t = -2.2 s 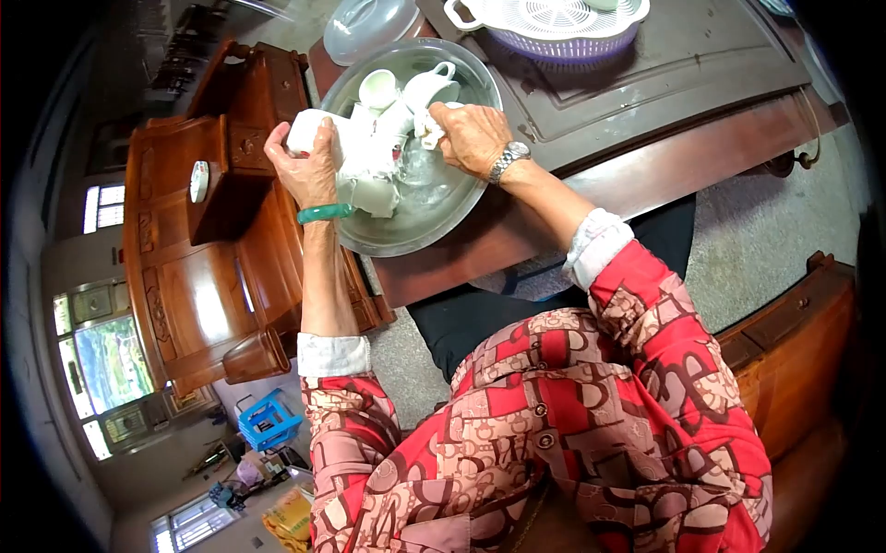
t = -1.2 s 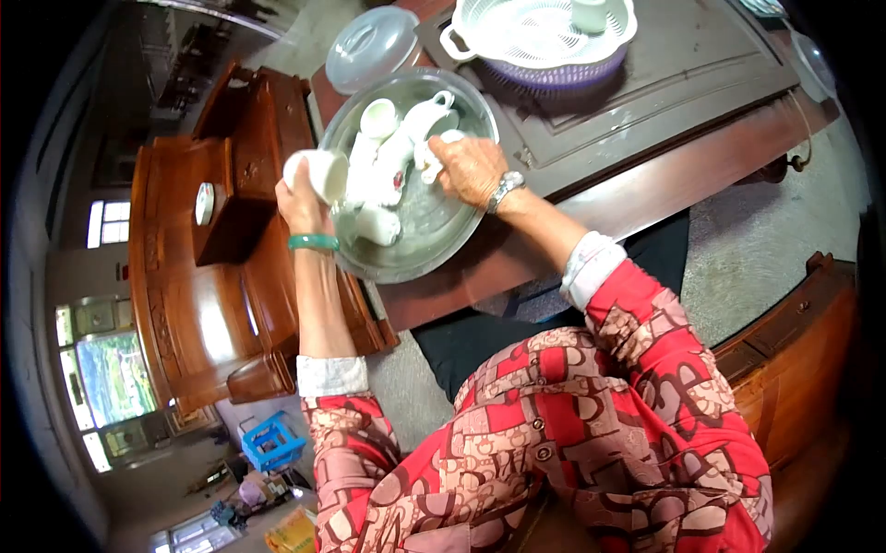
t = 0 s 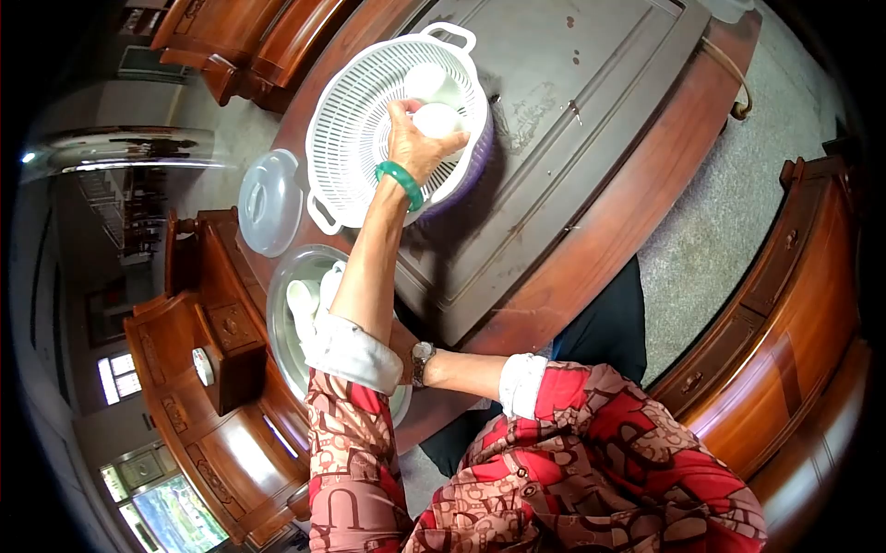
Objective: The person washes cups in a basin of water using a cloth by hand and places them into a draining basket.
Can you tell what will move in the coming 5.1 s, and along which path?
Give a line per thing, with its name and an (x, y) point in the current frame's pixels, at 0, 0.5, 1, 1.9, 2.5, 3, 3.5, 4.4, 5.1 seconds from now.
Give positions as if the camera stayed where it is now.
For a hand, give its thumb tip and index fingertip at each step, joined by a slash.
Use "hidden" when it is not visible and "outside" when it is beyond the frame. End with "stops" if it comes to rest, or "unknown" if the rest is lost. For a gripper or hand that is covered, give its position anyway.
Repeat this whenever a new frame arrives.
white ceramic cup with red motif: hidden (361, 324) (360, 327) (301, 365) (317, 378) (340, 384) (333, 382) (323, 383) (329, 374)
small white washcloth: hidden (357, 369) (371, 383) (354, 369) (347, 368) (347, 380) (350, 362) hidden hidden
left hand: (468, 136)/(419, 106) (282, 263)/(280, 255) (368, 335)/(360, 300) (287, 357)/(286, 337) (292, 373)/(314, 354) (321, 369)/(334, 353) (316, 371)/(329, 356) (315, 383)/(314, 353) (319, 373)/(328, 350)
right hand: (354, 362)/(358, 355) (372, 361)/(363, 358) (382, 375)/(378, 372) (375, 366)/(366, 359) (347, 371)/(337, 360) (355, 381)/(348, 374) (356, 368)/(359, 360) (335, 378)/(342, 375) (348, 374)/(354, 366)

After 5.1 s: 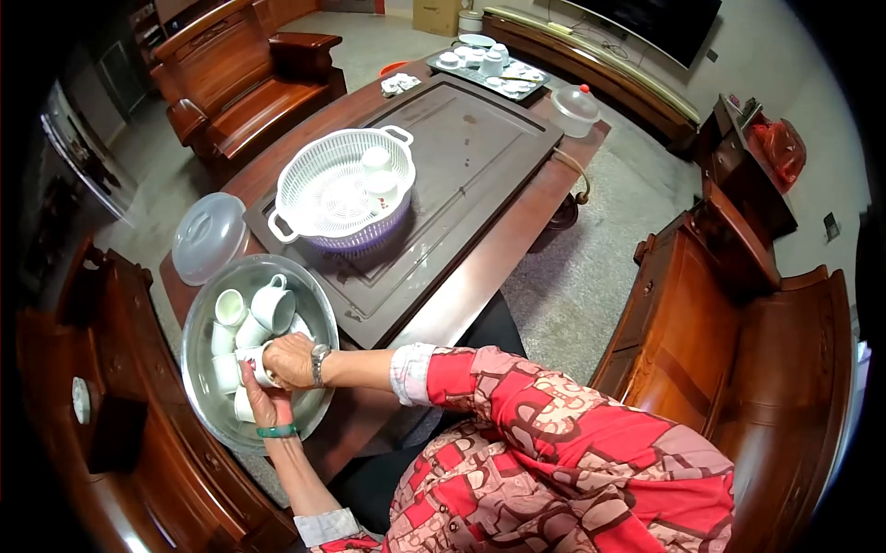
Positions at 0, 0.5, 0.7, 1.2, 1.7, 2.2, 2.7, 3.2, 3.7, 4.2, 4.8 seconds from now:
white ceramic cup with red motif: (256, 364) (254, 362) (251, 366) (252, 369) (258, 367) (262, 368) (264, 365) (261, 371) (259, 368) (276, 363) (281, 351)
small white washcloth: hidden hidden hidden hidden hidden hidden hidden hidden (265, 349) (282, 322) (290, 343)
left hand: (243, 366)/(253, 351) (237, 368)/(250, 352) (231, 370)/(244, 352) (232, 363)/(249, 349) (233, 364)/(249, 350) (235, 365)/(244, 350) (238, 366)/(250, 353) (236, 366)/(248, 357) (231, 369)/(243, 360) (277, 354)/(262, 358) (304, 362)/(275, 357)
right hand: (275, 367)/(280, 363) (278, 372)/(281, 369) (263, 370)/(271, 372) (268, 371)/(272, 370) (274, 369)/(276, 365) (279, 374)/(284, 365) (279, 371)/(285, 362) (276, 370)/(276, 372) (264, 351)/(268, 352) (290, 325)/(278, 312) (300, 347)/(301, 342)

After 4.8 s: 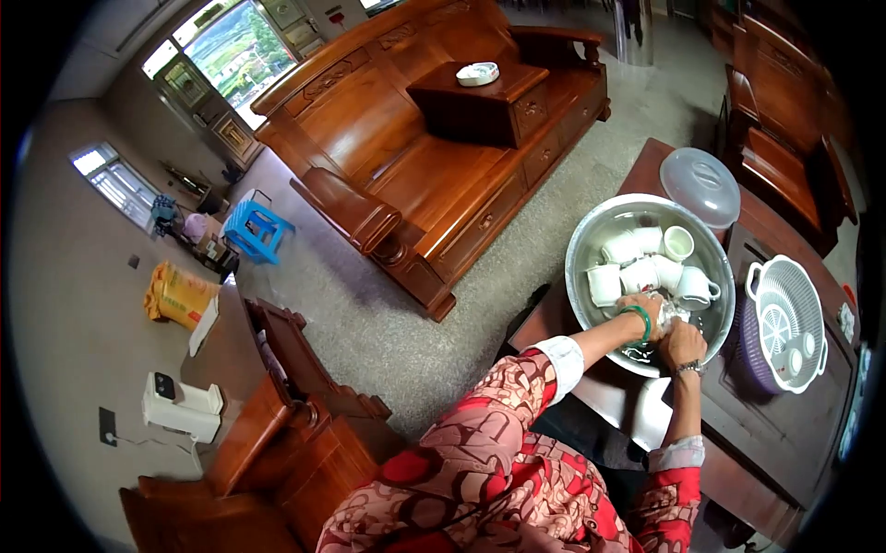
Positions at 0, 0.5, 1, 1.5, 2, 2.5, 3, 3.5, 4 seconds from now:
white ceramic cup with red motif: (662, 310) (667, 280) (677, 254) (675, 257) (673, 262) (666, 265) (649, 272) (636, 278) (633, 284)
left hand: (659, 336)/(652, 303) (664, 307)/(656, 261) (681, 283)/(671, 226) (677, 286)/(669, 231) (678, 287)/(667, 237) (672, 284)/(660, 242) (659, 284)/(639, 250) (648, 283)/(626, 262) (645, 284)/(622, 268)

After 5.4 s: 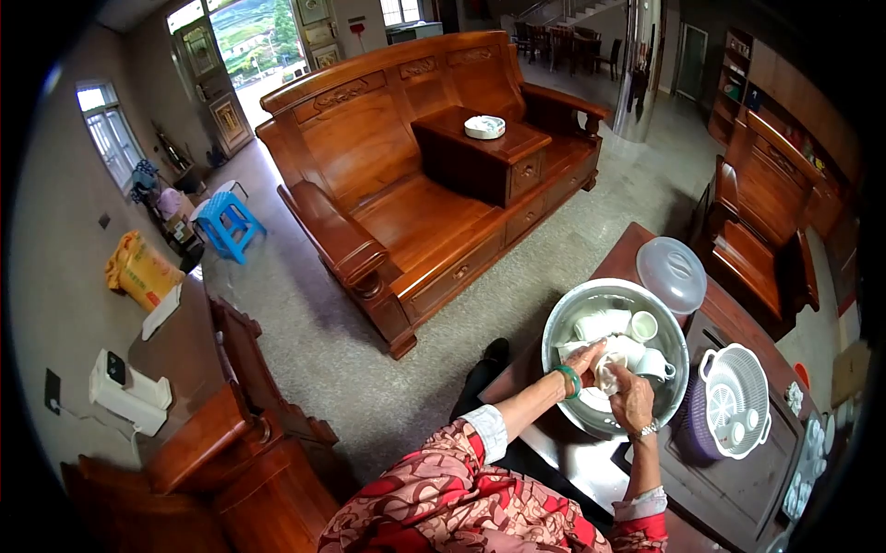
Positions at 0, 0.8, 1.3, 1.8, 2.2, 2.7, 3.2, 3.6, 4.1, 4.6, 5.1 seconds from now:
white ceramic cup with red motif: (611, 365) (630, 358) (623, 359) (619, 371) (627, 362) (628, 368) (620, 381) (618, 383) (648, 370) (648, 352) (613, 330)
small white washcloth: (609, 375) hidden hidden hidden hidden hidden (646, 387) stops
left hand: (604, 340)/(613, 346) (625, 341)/(627, 339) (622, 344)/(620, 348) (623, 348)/(627, 349) (625, 336)/(636, 337) (631, 348)/(634, 348) (623, 392)/(614, 358) (614, 404)/(613, 376) (645, 388)/(648, 350) (645, 370)/(648, 330) (605, 303)/(616, 319)
right hand: (618, 390)/(613, 369) (631, 362)/(627, 366) (618, 377)/(620, 376) (616, 382)/(622, 378) (620, 373)/(624, 373) (622, 376)/(623, 376) (648, 400)/(653, 393) stops

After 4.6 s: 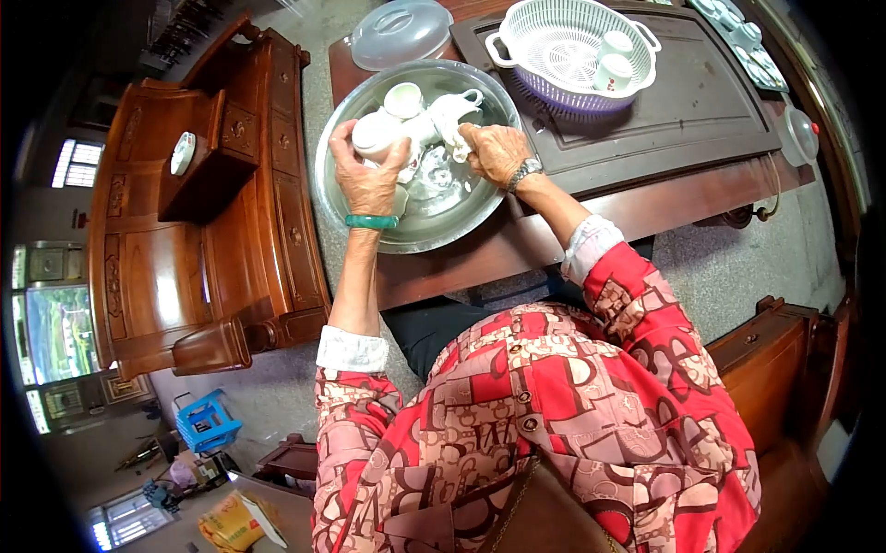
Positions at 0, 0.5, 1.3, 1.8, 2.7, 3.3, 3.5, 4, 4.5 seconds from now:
white ceramic cup with red motif: (378, 135) (350, 156) (551, 34) (588, 69) (582, 75) stops
white ceramic cup with red motif: (397, 200) (397, 200) hidden hidden (388, 198) (398, 198) (400, 194) (390, 167) (390, 165)
left hand: (410, 143)/(359, 120) (315, 152)/(348, 142) (573, 41)/(541, 12) (600, 85)/(581, 52) (397, 192)/(372, 170) (395, 210)/(392, 183) (404, 206)/(389, 186) (377, 139)/(402, 154) (373, 146)/(402, 147)

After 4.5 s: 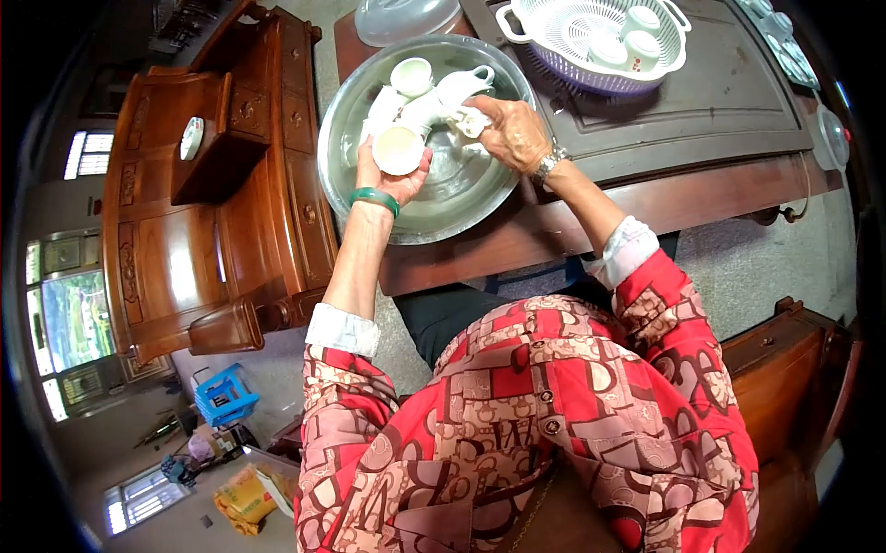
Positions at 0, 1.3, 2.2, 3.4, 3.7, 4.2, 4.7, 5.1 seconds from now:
white ceramic cup with red motif: (397, 148) (414, 136) (406, 143) (409, 140) (400, 146) (394, 142) (376, 147) (358, 148)
left hand: (376, 131)/(408, 131) (392, 127)/(405, 112) (385, 126)/(405, 118) (384, 140)/(405, 121) (375, 131)/(394, 113) (369, 135)/(391, 114) (368, 142)/(380, 108) (327, 142)/(363, 122)
right hand: (477, 129)/(467, 113) (423, 139)/(419, 145) (417, 147)/(420, 149) (418, 133)/(414, 147) (407, 152)/(416, 149) (399, 147)/(409, 149) (403, 130)/(398, 139) (473, 121)/(463, 110)

